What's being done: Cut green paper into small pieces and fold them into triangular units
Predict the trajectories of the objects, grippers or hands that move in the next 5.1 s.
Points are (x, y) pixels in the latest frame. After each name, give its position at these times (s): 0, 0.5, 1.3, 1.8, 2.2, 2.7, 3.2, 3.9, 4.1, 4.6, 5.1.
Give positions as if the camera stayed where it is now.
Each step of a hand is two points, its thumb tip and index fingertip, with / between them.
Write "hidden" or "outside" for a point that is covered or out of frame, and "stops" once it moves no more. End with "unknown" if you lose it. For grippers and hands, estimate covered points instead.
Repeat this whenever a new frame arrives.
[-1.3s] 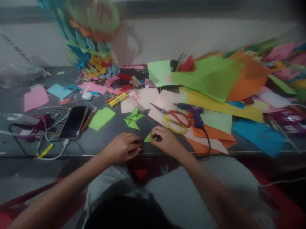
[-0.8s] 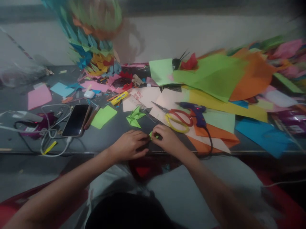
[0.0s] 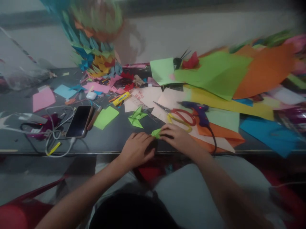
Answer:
small folded green paper triangle: (156, 134) (158, 131) (157, 130) (158, 131) (156, 135) (131, 137) (146, 132) (144, 122) stops
left hand: (153, 148)/(155, 138) (156, 141)/(158, 136) (155, 136)/(156, 136) (155, 135)/(157, 134) (158, 150)/(157, 137) (135, 150)/(134, 134) (151, 144)/(148, 122) (107, 121)/(110, 123) (107, 122)/(109, 123) (109, 124)/(111, 121) (106, 126)/(109, 120)
right hand: (160, 136)/(158, 137) (160, 137)/(158, 139) (160, 132)/(158, 133) (161, 138)/(156, 134) outside unknown

